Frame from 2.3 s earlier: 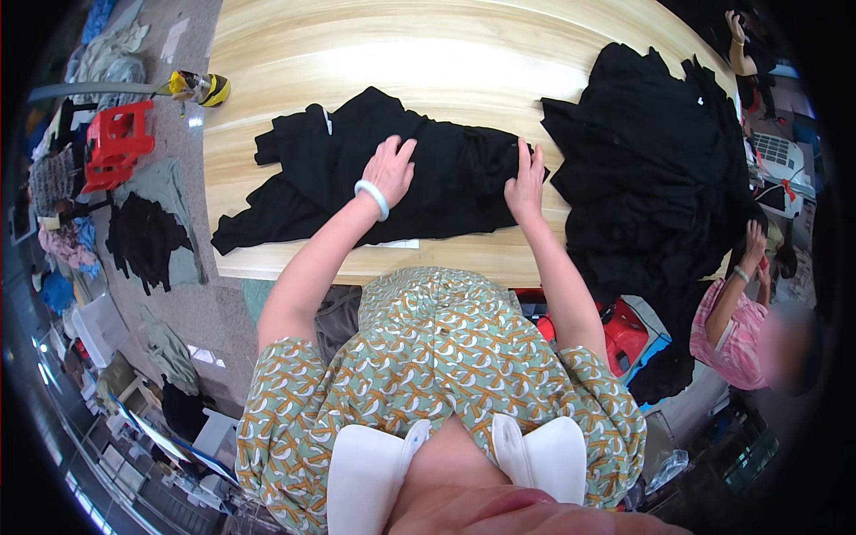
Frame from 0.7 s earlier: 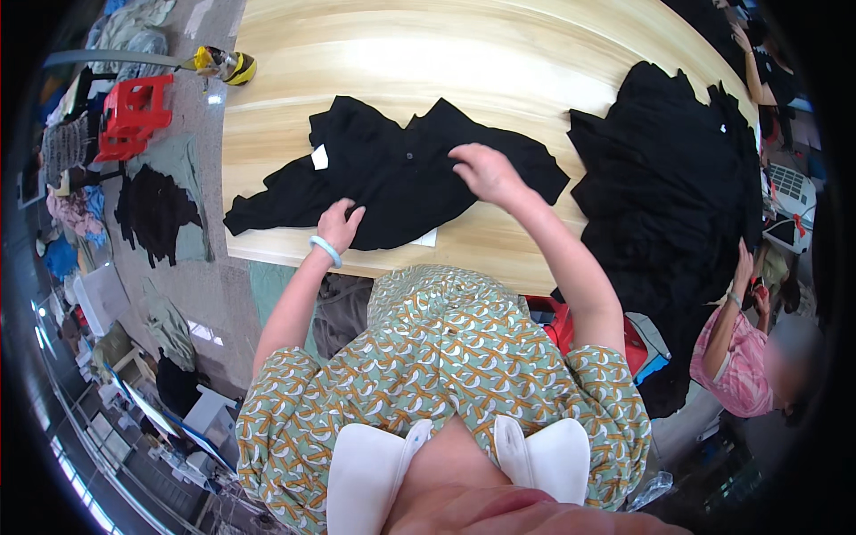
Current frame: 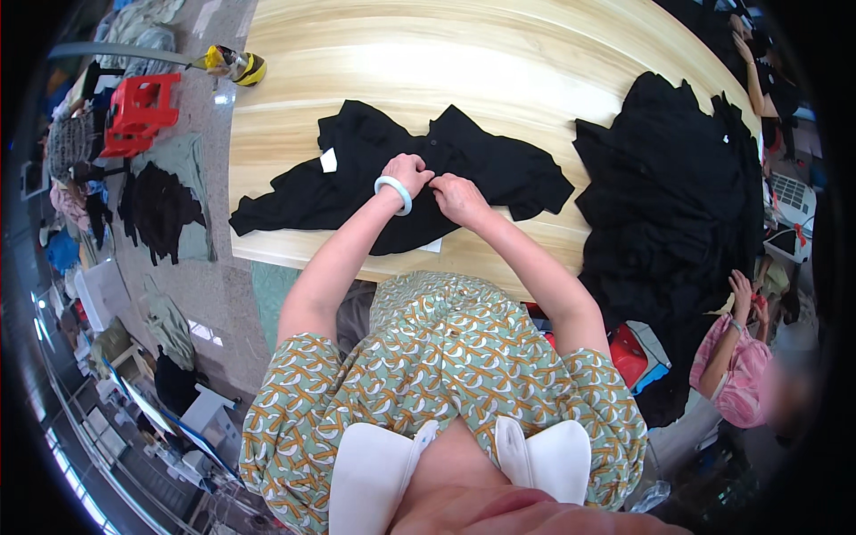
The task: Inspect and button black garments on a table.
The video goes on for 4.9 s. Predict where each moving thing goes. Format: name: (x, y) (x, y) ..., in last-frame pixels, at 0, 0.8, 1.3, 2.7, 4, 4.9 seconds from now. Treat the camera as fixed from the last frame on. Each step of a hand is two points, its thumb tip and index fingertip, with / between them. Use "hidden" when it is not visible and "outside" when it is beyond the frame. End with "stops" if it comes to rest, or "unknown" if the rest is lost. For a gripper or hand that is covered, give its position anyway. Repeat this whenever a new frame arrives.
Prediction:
black buttoned garment: (408, 187) (418, 186) (398, 172) (416, 188) (415, 182) (420, 177)
left hand: (431, 174)/(420, 170) (436, 174)/(434, 177) (425, 153)/(434, 168) (424, 166)/(417, 173) (430, 188)/(424, 198) (421, 201)/(417, 199)
right hand: (437, 191)/(433, 188) (448, 178)/(445, 175) (417, 158)/(419, 152) (463, 200)/(455, 198) (440, 197)/(438, 189) (433, 201)/(434, 201)

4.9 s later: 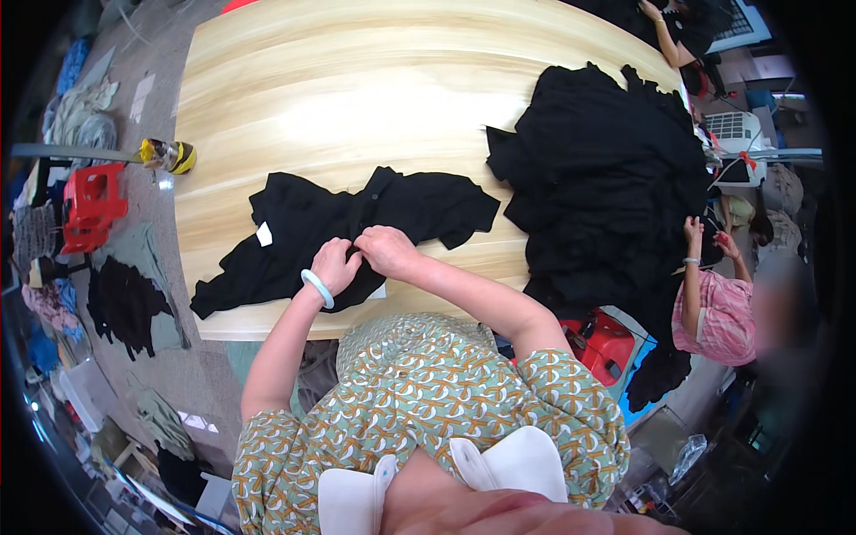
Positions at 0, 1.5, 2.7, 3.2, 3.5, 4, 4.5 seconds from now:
left hand: (354, 252)/(351, 251) (357, 238)/(351, 240) (366, 240)/(363, 240) (351, 243)/(351, 238) (350, 261)/(350, 255) (382, 229)/(362, 228) (369, 239)/(359, 241)
right hand: (365, 250)/(366, 249) (377, 249)/(370, 248) (373, 238)/(375, 239) (366, 239)/(363, 236) (368, 253)/(369, 247) (402, 260)/(402, 251) (417, 270)/(415, 258)

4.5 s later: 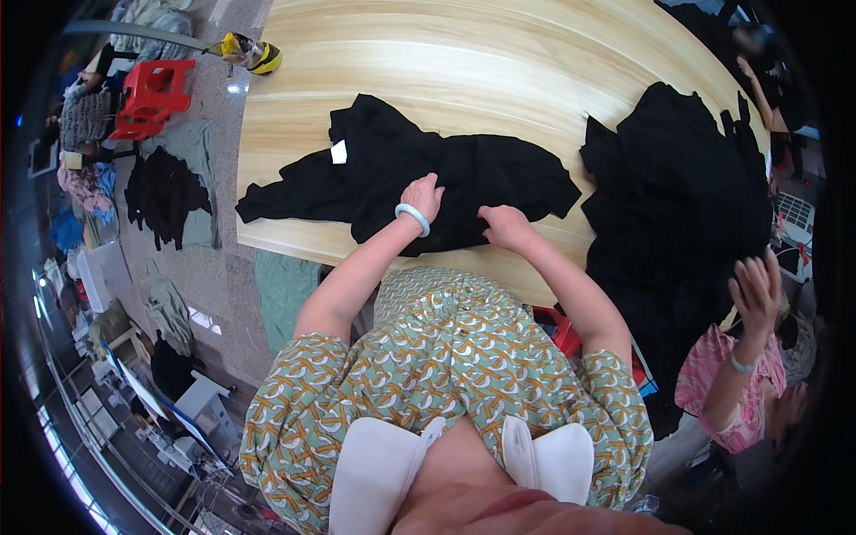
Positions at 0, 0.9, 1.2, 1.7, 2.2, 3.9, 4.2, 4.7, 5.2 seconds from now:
black buttoned garment: (417, 174) (424, 182) (422, 178) (434, 169) (430, 172) (421, 174) (430, 179) (454, 109) (428, 191)
left hand: (442, 188)/(431, 186) (452, 167)/(433, 176) (464, 167)/(446, 175) (455, 182)/(444, 186) (457, 189)/(451, 189) unknown
right hand: (481, 233)/(483, 220) (471, 188)/(470, 185) (472, 181)/(470, 173) (467, 188)/(469, 189) (470, 191)/(472, 192) (571, 179)/(576, 170) (557, 195)/(568, 186) (630, 150)/(631, 143) (556, 223)/(556, 221)

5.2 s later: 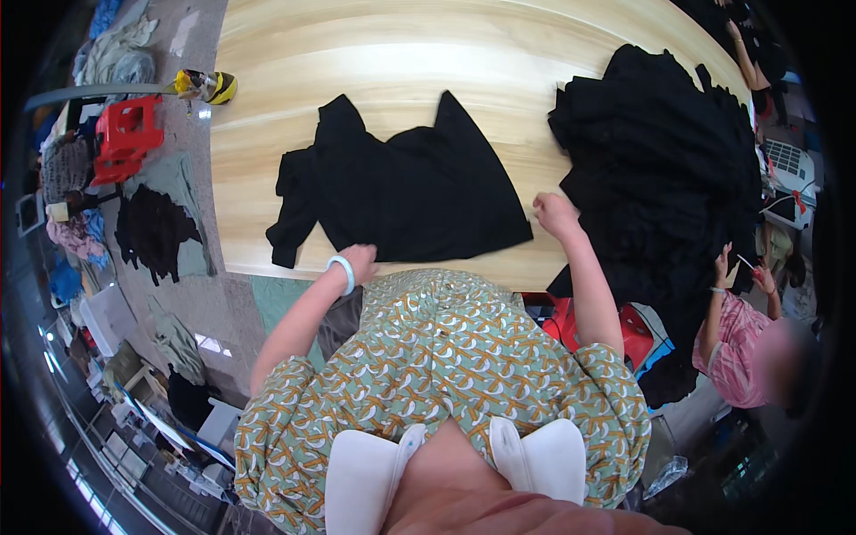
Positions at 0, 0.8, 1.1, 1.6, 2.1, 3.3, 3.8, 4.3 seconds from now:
black buttoned garment: (401, 194) (395, 201) (386, 208) (386, 206) (385, 201) stops
left hand: (370, 262)/(367, 257) (406, 226)/(403, 220) (394, 234)/(382, 230) (422, 230)/(411, 227) (422, 215)/(418, 220) (414, 217)/(414, 215) (421, 216)/(410, 213) (432, 201)/(426, 198)
right hand: (537, 207)/(537, 205) (450, 229)/(454, 207) (421, 243)/(424, 235) (422, 252)/(424, 244) (433, 224)/(429, 219) (430, 216)/(430, 214) (443, 230)/(444, 224) (445, 217)/(441, 213)

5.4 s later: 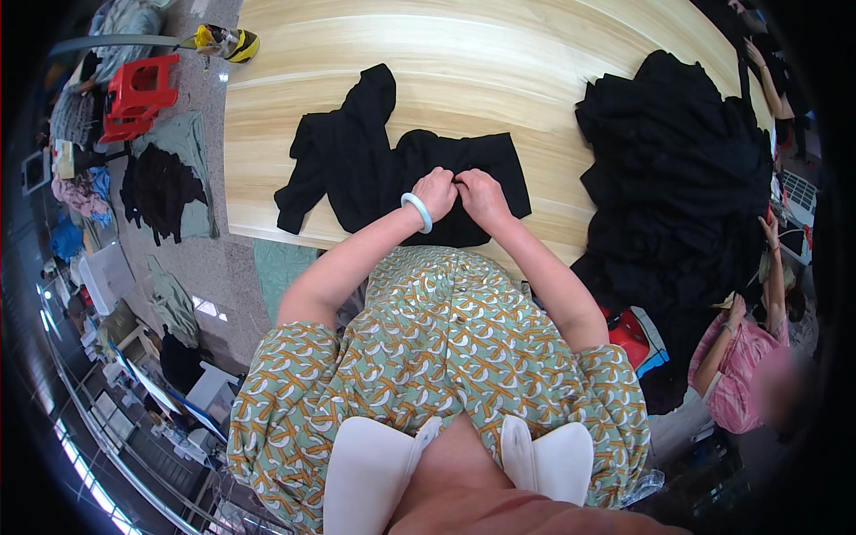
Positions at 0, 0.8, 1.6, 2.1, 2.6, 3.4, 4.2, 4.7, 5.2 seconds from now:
black buttoned garment: (405, 174) (401, 172) (399, 177) (391, 176) (400, 177) (399, 180) (391, 179) (412, 201) outside
left hand: (452, 187)/(450, 184) (449, 186)/(438, 181) (445, 180)/(437, 164) (459, 152)/(462, 160) (463, 169)/(456, 174) (464, 190)/(459, 188) (463, 178)/(457, 178) (392, 231)/(397, 213) unknown
right hand: (462, 184)/(461, 181) (467, 202)/(472, 193) (485, 192)/(487, 185) (472, 180)/(473, 174) (468, 181)/(469, 174) (472, 193)/(477, 191) (469, 183)/(469, 173) (531, 197)/(525, 195) (526, 216)/(529, 205)

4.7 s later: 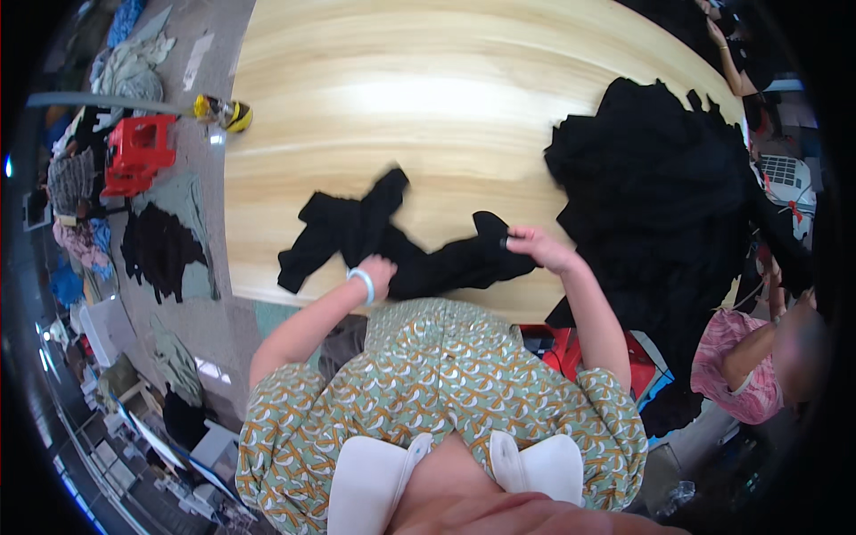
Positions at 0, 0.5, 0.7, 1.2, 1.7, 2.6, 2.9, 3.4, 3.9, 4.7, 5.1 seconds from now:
black buttoned garment: (401, 261) outside hidden hidden hidden hidden hidden hidden hidden hidden hidden
black buttoned garment: hidden hidden (668, 169) (668, 169) (668, 176) (666, 168) (657, 176) (657, 182) (758, 116) (457, 156) (426, 225)
left hand: (386, 289)/(390, 272) outside outside (441, 255)/(439, 249) (450, 275)/(446, 268) (441, 280)/(437, 274) (451, 281)/(447, 275) (449, 283)/(445, 277) (451, 254)/(447, 244) (268, 215)/(199, 209) (399, 272)/(395, 226)
right hand: (509, 245)/(504, 244) (509, 263)/(512, 252) (536, 252)/(538, 241) (625, 187)/(611, 152) (597, 160)/(584, 131) (651, 170)/(639, 148) (598, 185)/(585, 172) (601, 187)/(593, 181) unknown

